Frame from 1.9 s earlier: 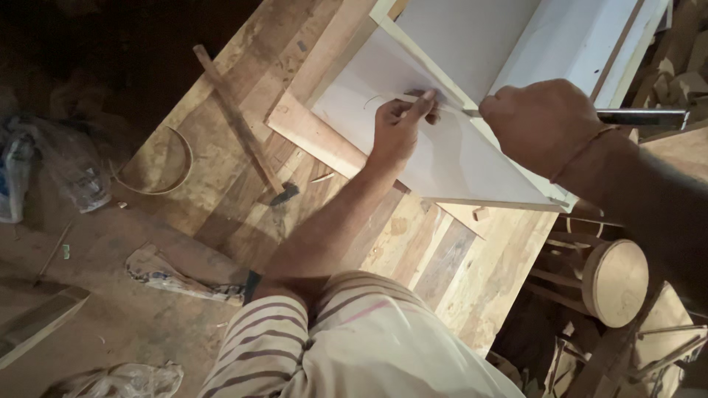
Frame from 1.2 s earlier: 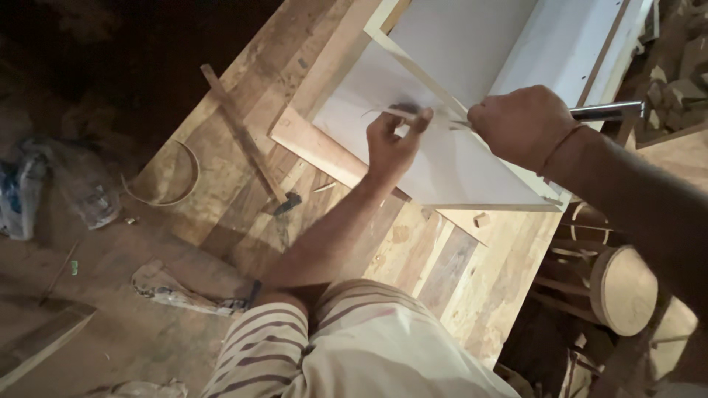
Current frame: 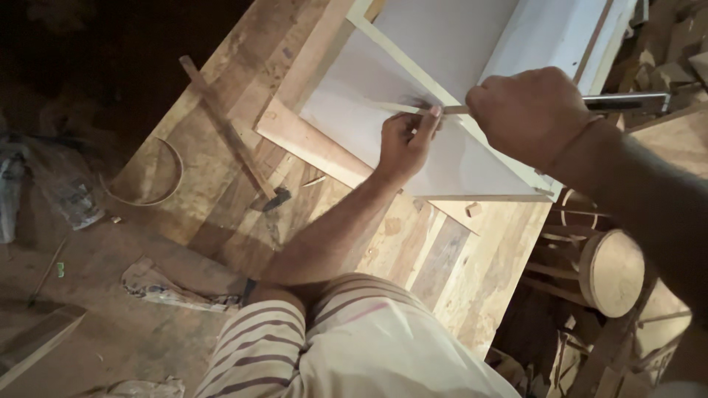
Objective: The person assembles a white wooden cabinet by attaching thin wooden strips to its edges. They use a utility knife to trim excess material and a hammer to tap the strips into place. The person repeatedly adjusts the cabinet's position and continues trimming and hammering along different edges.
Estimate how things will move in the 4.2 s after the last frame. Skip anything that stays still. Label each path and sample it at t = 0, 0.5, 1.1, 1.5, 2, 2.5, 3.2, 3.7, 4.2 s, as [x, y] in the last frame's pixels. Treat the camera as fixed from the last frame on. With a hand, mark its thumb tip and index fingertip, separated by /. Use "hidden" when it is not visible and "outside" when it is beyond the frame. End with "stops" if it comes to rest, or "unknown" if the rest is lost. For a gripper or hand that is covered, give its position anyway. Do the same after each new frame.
black and silver utility knife: [583, 105] [581, 115] [569, 116] [569, 119] [574, 117] [603, 125] [602, 133] [584, 137] [578, 132]
thin curved strip of edge banding: [400, 107] [400, 111] [393, 114] [399, 113] [402, 117] [398, 122] [400, 124] [396, 126] [403, 119]
left hand: [438, 110]/[437, 136] [438, 112]/[437, 138] [436, 113]/[437, 138] [435, 116]/[435, 136] [451, 121]/[453, 133] [445, 126]/[450, 137] [446, 125]/[450, 136] [442, 124]/[447, 136] [450, 126]/[432, 148]
right hand: [488, 110]/[491, 113] [492, 121]/[489, 120] [491, 128]/[485, 126] [495, 131]/[492, 134] [495, 128]/[492, 132] [506, 119]/[513, 124] [511, 133]/[507, 133] [499, 139]/[497, 136] [505, 139]/[499, 143]

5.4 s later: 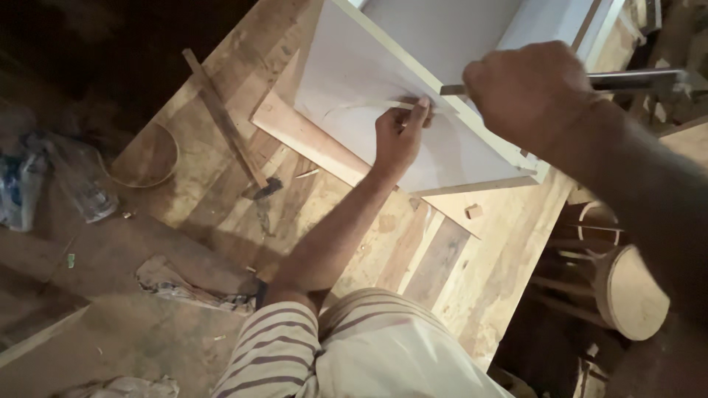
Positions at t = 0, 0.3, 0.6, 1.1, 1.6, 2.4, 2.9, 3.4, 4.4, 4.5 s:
black and silver utility knife: [589, 82] [584, 95] [586, 107] [584, 108] [574, 105] [571, 114] [591, 124] [589, 119] [578, 141] [580, 140]
thin curved strip of edge banding: [382, 104] [379, 100] [379, 100] [377, 101] [377, 101] [387, 110] [392, 125] [391, 125] [400, 119] [405, 127]
left hand: [426, 102]/[433, 117] [426, 101]/[429, 114] [427, 97]/[427, 116] [424, 97]/[429, 110] [423, 98]/[431, 115] [448, 113]/[454, 126] [443, 120]/[450, 125] [442, 119]/[447, 129] [437, 127]/[408, 118] [448, 127]/[438, 129]
right hand: [490, 95]/[492, 97] [486, 101]/[493, 105] [490, 110]/[496, 110] [494, 114]/[491, 113] [488, 120]/[486, 119] [487, 120]/[486, 124] [498, 119]/[502, 123] [500, 128]/[499, 126] [497, 137]/[504, 135] [497, 137]/[505, 136]

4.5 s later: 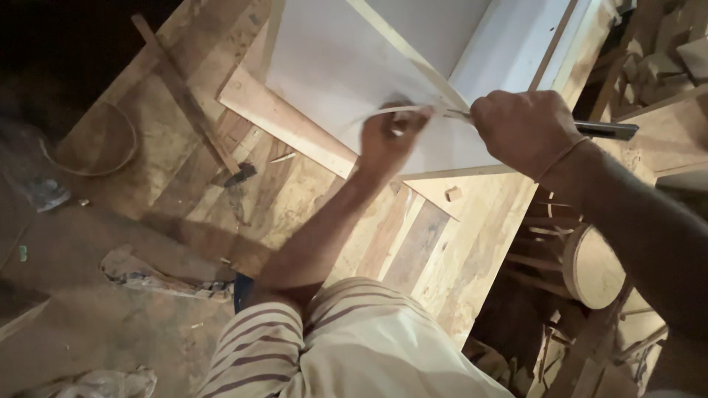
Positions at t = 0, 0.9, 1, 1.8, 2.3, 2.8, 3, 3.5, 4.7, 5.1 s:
black and silver utility knife: [568, 127] [597, 127] [596, 126] [582, 125] [575, 133] [629, 132] [615, 148] [609, 151] [597, 141] [591, 143]
thin curved strip of edge banding: [387, 109] [377, 103] [378, 104] [377, 110] [370, 116] [393, 113] [396, 113] [390, 119] [392, 117] [395, 111]
left hand: [433, 111]/[422, 112] [442, 103]/[435, 135] [441, 103]/[439, 134] [434, 110]/[439, 128] [444, 119]/[434, 134] [441, 114]/[442, 131] [451, 114]/[452, 131] [450, 121]/[452, 131] [443, 120]/[449, 134] [456, 132]/[437, 141]
right hand: [483, 122]/[492, 121] [506, 122]/[503, 119] [504, 123]/[501, 118] [500, 134]/[495, 132] [502, 135]/[500, 134] [513, 120]/[530, 128] [513, 128]/[519, 130] [515, 135]/[519, 138] [515, 145]/[510, 141] [516, 144]/[510, 143]

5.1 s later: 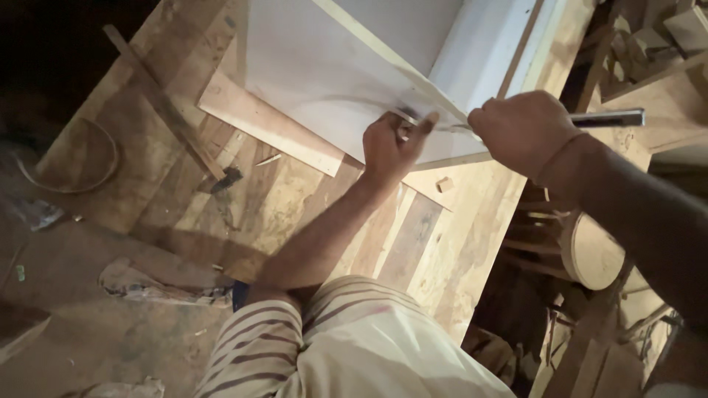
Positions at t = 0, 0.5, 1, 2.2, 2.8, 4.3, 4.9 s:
black and silver utility knife: [568, 121] [573, 120] [577, 122] [584, 132] [605, 168] [440, 281] [391, 290]
thin curved strip of edge banding: [371, 102] [398, 124] [387, 113] [384, 126] [298, 117] [308, 204] [308, 204]
left hand: [433, 119]/[415, 130] [435, 136]/[432, 131] [453, 120]/[454, 133] [444, 125]/[447, 137] [335, 112]/[341, 119] [377, 231]/[367, 241] [371, 88]/[360, 21]
right hand: [493, 127]/[487, 126] [492, 125]/[491, 128] [490, 121]/[489, 123] [503, 138]/[498, 129] [562, 180]/[568, 169] [445, 256]/[436, 259] [391, 279]/[383, 288]

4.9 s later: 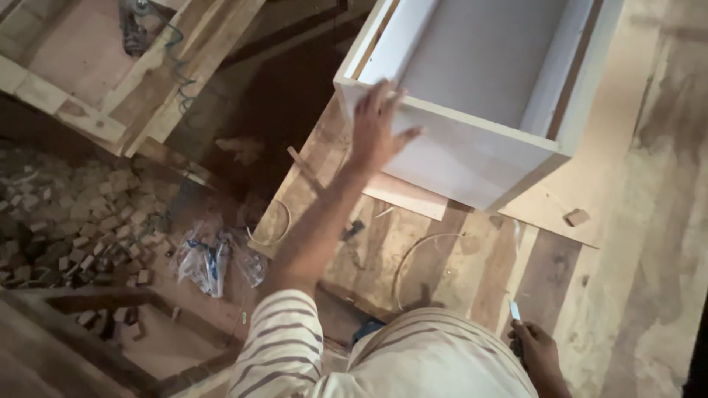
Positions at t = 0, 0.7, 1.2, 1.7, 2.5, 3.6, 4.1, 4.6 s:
black and silver utility knife: [519, 335] [484, 316] [481, 315] [485, 326] [569, 124] [374, 14] [403, 26] [422, 33]
left hand: [425, 130]/[406, 91] [363, 98]/[355, 61] [447, 123]/[442, 84] [521, 148]/[517, 108] [360, 153]/[345, 140] [394, 107]/[354, 91] [416, 120]/[382, 97] [433, 129]/[398, 104]
right hand: [517, 321]/[510, 333] [478, 304]/[479, 310] [475, 307]/[475, 312] [479, 317]/[478, 322] [509, 137]/[509, 136] [365, 71]/[375, 72] [384, 81]/[393, 79] [402, 88]/[409, 85]

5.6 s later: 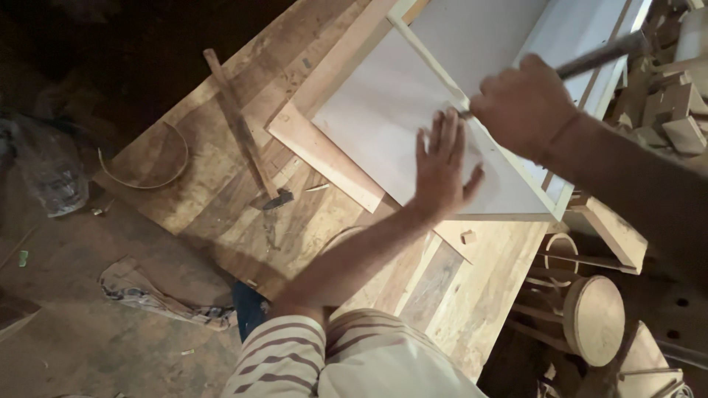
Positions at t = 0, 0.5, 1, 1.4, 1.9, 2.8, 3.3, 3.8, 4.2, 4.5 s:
black and silver utility knife: [559, 73] [565, 86] [572, 92] [574, 102] [577, 110] [605, 140] [612, 164] [625, 171] [606, 140] [625, 177]
left hand: [480, 167]/[459, 121] [488, 174]/[466, 130] [493, 176]/[468, 133] [495, 186]/[473, 141] [503, 189]/[476, 144] [529, 217]/[499, 168] [537, 230]/[508, 181] [545, 236]/[517, 188] [538, 212]/[503, 170] [548, 240]/[523, 196]
right hand: [486, 114]/[495, 113] [493, 123]/[501, 123] [498, 127]/[506, 124] [503, 135]/[510, 135] [502, 139]/[513, 138] [529, 164]/[535, 162] [539, 185]/[541, 177] [545, 190]/[552, 188] [537, 169]/[538, 167] [554, 194]/[558, 193]

